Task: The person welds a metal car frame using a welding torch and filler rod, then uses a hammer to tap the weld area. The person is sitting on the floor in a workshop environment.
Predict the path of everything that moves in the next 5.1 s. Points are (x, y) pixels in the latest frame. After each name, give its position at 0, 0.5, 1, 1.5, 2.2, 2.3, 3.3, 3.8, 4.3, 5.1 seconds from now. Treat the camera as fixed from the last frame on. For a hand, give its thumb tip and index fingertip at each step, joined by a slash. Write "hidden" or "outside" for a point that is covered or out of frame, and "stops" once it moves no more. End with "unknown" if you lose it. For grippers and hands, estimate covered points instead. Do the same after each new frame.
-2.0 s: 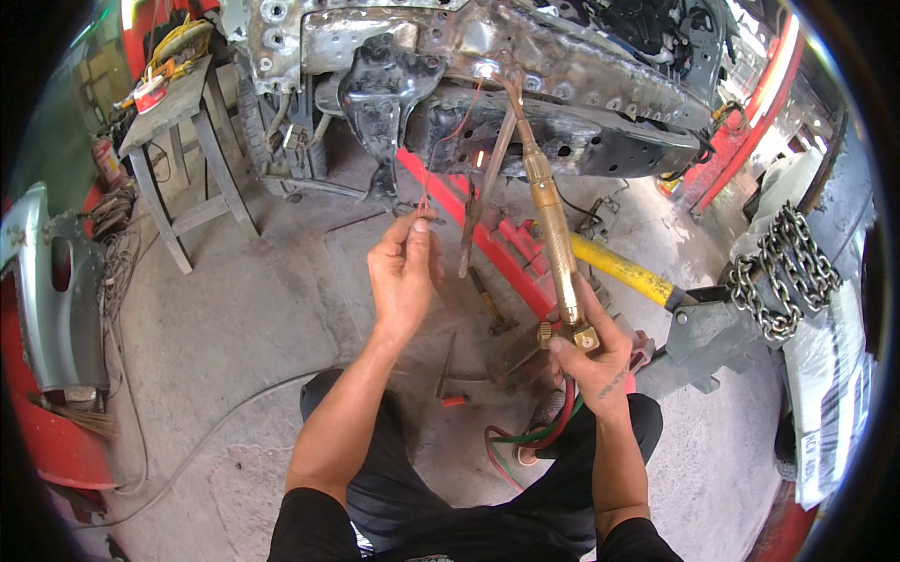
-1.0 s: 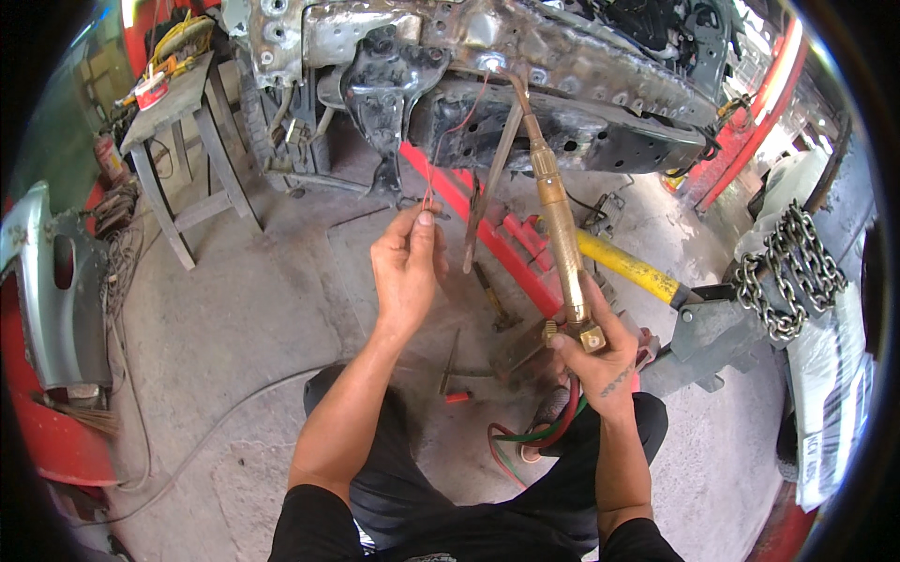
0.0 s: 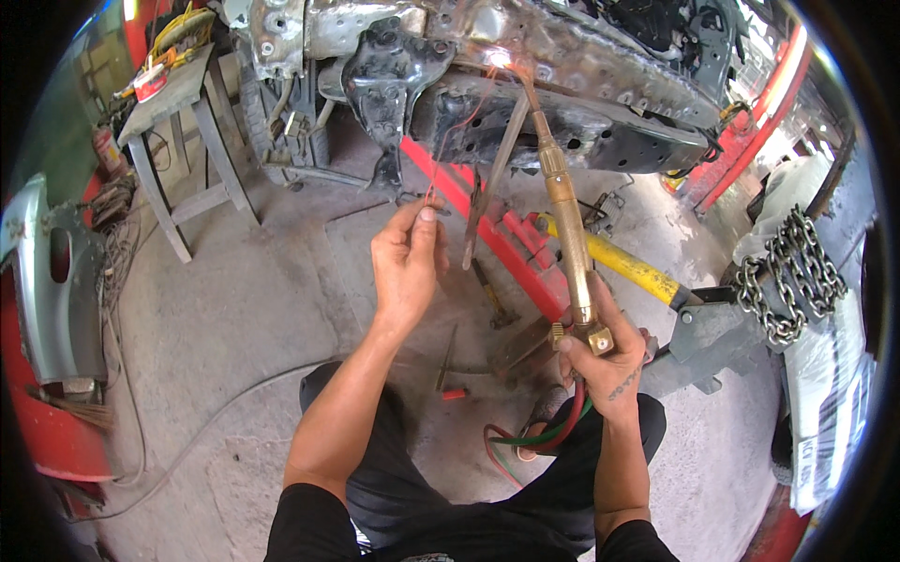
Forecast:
right hand: (564, 345)/(586, 278) (561, 346)/(584, 278) (560, 346)/(582, 278) (563, 345)/(585, 276) (565, 342)/(586, 277) (565, 342)/(586, 276) (581, 336)/(589, 278) (581, 334)/(590, 276) (570, 341)/(590, 275) (556, 347)/(574, 277)

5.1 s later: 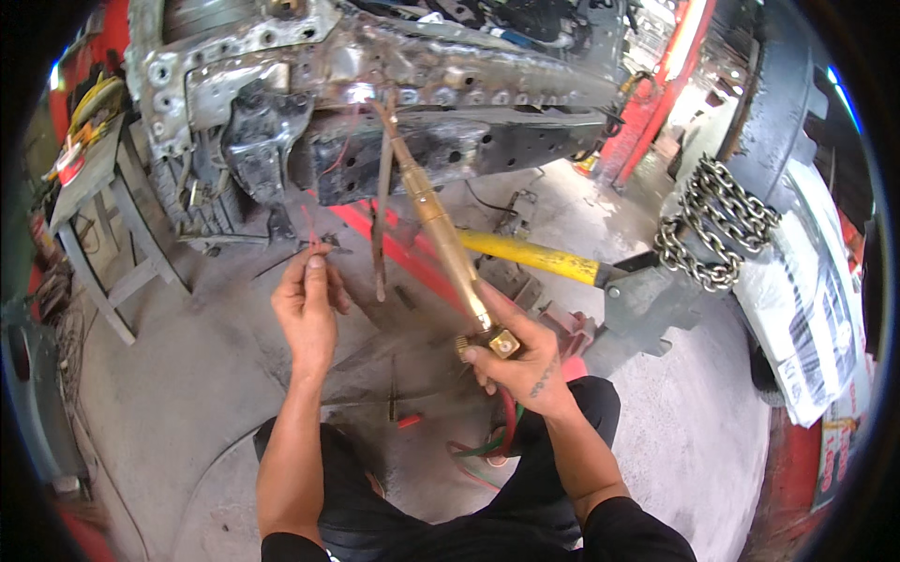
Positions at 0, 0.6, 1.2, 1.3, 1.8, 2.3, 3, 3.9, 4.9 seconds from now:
right hand: (471, 359)/(474, 289) (470, 361)/(476, 290) (473, 364)/(477, 291) (472, 365)/(476, 291) (477, 367)/(480, 295) (480, 362)/(487, 297) (480, 355)/(492, 285) stops

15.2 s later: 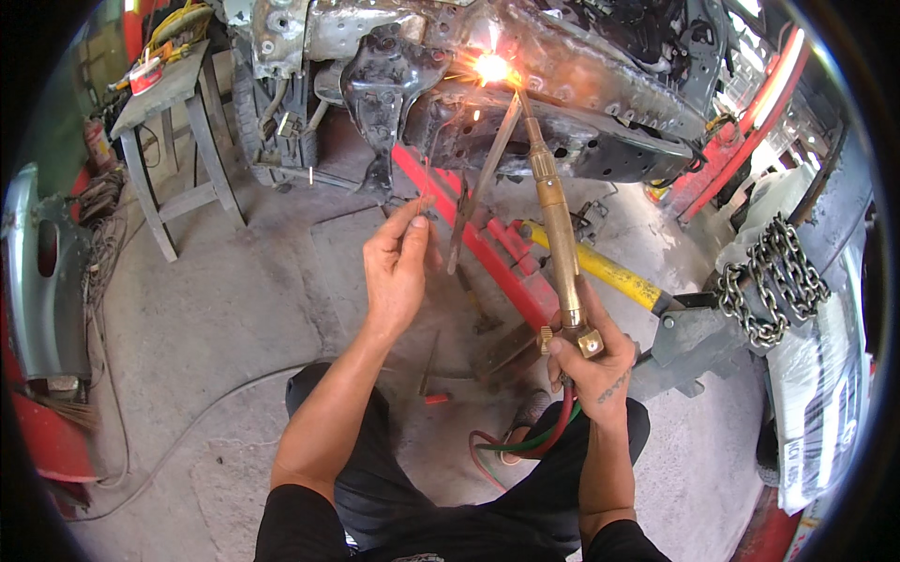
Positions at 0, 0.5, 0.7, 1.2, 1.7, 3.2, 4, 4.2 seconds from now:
right hand: (552, 343)/(576, 279) (553, 342)/(575, 279) (554, 342)/(576, 279) (563, 342)/(580, 280) (579, 336)/(580, 282) stops

